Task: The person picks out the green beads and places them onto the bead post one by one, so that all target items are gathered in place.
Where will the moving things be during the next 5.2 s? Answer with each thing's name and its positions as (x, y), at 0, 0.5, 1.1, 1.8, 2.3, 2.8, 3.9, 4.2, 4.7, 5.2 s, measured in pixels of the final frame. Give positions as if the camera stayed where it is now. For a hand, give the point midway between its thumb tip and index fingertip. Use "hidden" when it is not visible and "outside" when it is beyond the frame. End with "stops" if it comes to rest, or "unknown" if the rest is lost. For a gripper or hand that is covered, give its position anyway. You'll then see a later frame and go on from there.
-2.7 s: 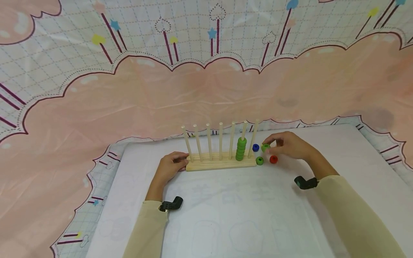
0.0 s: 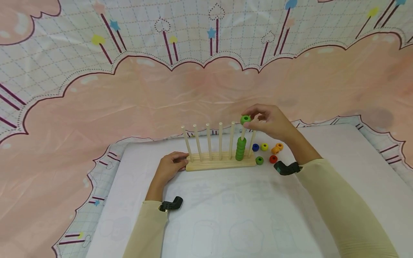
green wooden bead: (245, 120) (244, 124) (245, 123) (242, 136) stops
right hand: (239, 120) (238, 125) (238, 124) (241, 124) (251, 131) (255, 142) (255, 159) stops

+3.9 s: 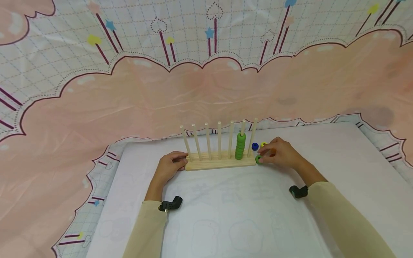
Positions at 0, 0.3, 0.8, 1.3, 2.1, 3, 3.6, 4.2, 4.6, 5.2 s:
green wooden bead: (259, 159) (258, 159) (259, 159) (260, 157) (262, 145) (264, 129) (266, 114) (250, 115) (245, 118) (245, 118)
right hand: (254, 158) (254, 160) (254, 161) (255, 158) (257, 146) (259, 129) (261, 113) (245, 114) (240, 117) (239, 118)

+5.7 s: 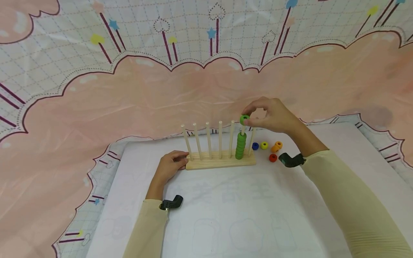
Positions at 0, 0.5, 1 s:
green wooden bead: (245, 120) (245, 120) (243, 131)

